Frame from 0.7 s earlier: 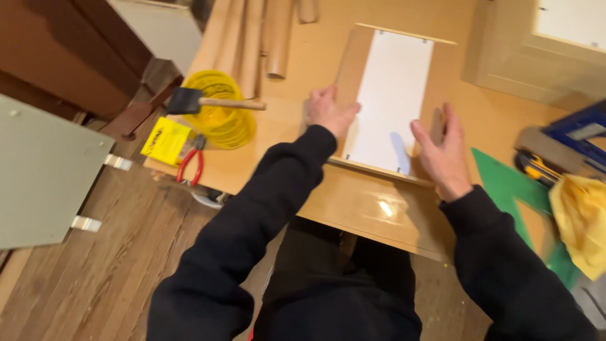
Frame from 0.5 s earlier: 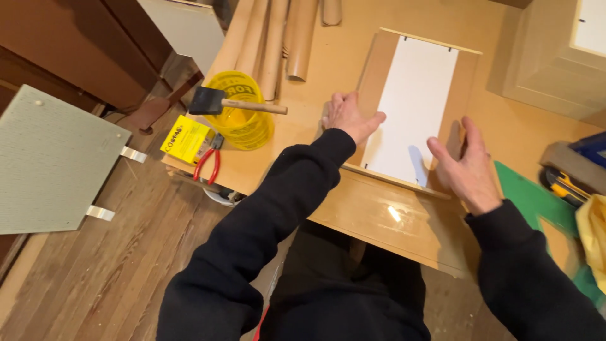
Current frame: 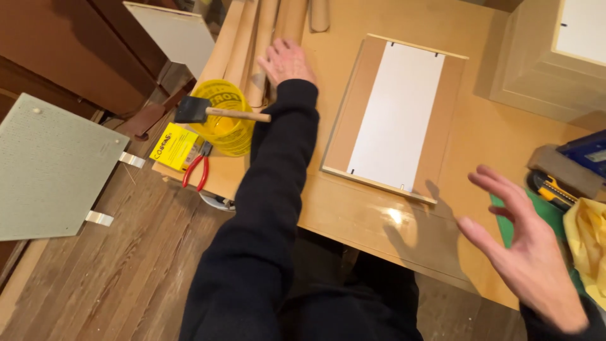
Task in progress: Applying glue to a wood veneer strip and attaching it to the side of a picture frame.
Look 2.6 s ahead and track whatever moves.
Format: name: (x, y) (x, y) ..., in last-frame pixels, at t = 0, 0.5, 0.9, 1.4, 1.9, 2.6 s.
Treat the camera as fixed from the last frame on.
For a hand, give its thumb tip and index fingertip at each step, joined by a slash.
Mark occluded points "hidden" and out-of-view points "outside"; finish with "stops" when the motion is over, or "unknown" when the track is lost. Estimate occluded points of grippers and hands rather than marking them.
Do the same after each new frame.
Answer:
curled brown veneer strip: (292, 19) (303, 24) (326, 30) (290, 38) (568, 211) (403, 168)
left hand: (297, 68)/(284, 47) (294, 59)/(278, 39) (303, 56)/(289, 40) (291, 55)/(279, 52) (420, 168)/(441, 159) (335, 174)/(342, 166)
right hand: (461, 223)/(473, 176) (511, 275)/(519, 227) (495, 248)/(500, 207) (486, 248)/(488, 209) (574, 198)/(596, 158) (445, 206)/(444, 189)

